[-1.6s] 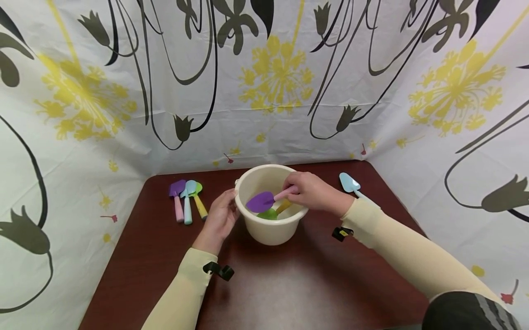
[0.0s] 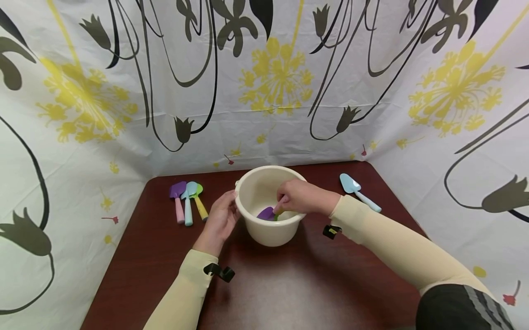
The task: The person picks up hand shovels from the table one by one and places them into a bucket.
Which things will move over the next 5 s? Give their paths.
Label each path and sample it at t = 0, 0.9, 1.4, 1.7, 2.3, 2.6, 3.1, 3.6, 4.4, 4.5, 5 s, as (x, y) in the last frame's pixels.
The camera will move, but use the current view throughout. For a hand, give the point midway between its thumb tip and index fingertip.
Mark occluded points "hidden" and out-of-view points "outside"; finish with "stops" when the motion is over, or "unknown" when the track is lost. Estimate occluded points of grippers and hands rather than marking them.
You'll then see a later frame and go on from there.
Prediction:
right hand: (283, 209) (285, 214) (288, 215) (289, 216) (289, 216) (287, 209) (301, 186) (331, 181) (373, 196) (374, 196) (376, 201)

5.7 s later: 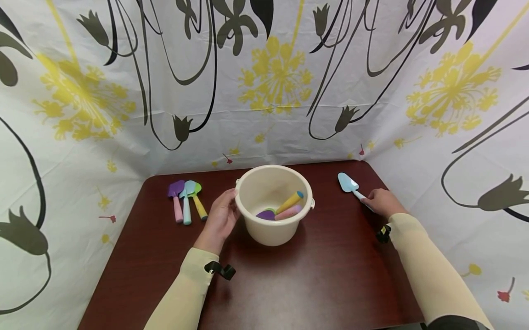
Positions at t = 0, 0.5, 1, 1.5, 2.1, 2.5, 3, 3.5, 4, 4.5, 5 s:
light blue pointed trowel: (355, 192) (355, 192) (355, 192) (355, 191) (354, 190) (355, 190) (353, 192) (353, 192) (352, 191) (350, 189) (346, 182)
right hand: (371, 202) (371, 203) (370, 203) (369, 201) (370, 199) (371, 196) (373, 195) (372, 193) (371, 190) (370, 186) (367, 180)

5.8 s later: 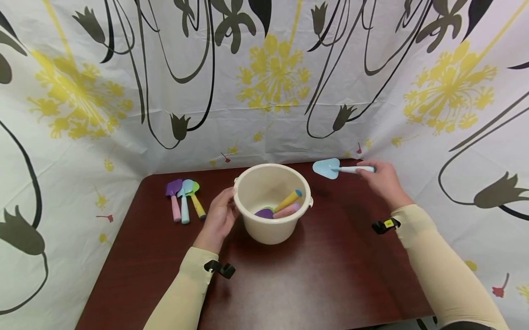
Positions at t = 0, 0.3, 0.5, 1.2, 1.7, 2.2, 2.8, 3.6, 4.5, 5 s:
light blue pointed trowel: (341, 169) (339, 166) (337, 163) (331, 157) (320, 157) (304, 163) (293, 173) (284, 181) (275, 193) (273, 197)
right hand: (362, 167) (360, 164) (359, 161) (354, 154) (343, 155) (327, 161) (310, 170) (298, 178) (286, 188) (283, 190)

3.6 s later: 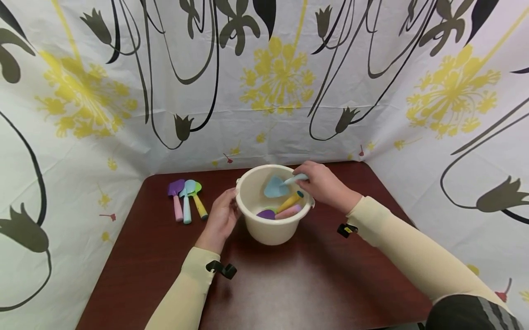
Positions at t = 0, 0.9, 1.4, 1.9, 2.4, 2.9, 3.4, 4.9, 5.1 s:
light blue pointed trowel: (287, 182) (277, 194) (276, 198) (276, 199) (277, 201) stops
right hand: (300, 179) (288, 189) (286, 192) (285, 194) (290, 197) (292, 198) (291, 199) (293, 175) (301, 172)

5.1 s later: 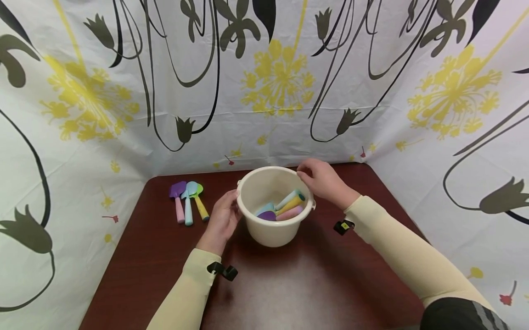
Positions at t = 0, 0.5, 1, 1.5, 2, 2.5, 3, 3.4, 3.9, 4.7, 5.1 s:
left hand: (245, 190) (245, 190) (245, 190) (244, 190) (244, 189) (244, 191) (226, 192) (191, 197) (181, 203) (183, 211) (182, 212)

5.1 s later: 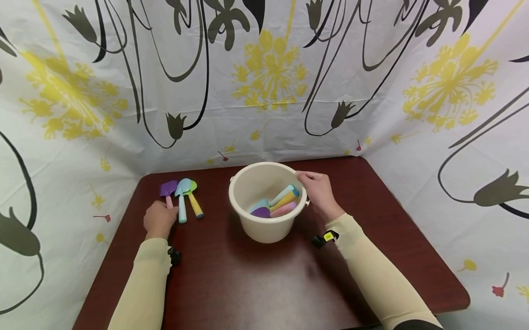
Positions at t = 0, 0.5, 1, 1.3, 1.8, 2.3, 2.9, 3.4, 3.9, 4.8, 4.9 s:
purple square shovel with pink handle: (168, 197) (165, 195) (162, 193) (161, 193) (160, 192) (160, 191) (162, 189) (164, 182) (172, 177) (180, 167) (180, 165)
left hand: (176, 210) (170, 206) (164, 203) (161, 201) (155, 198) (153, 197) (152, 195) (152, 186) (157, 178) (161, 163) (161, 161)

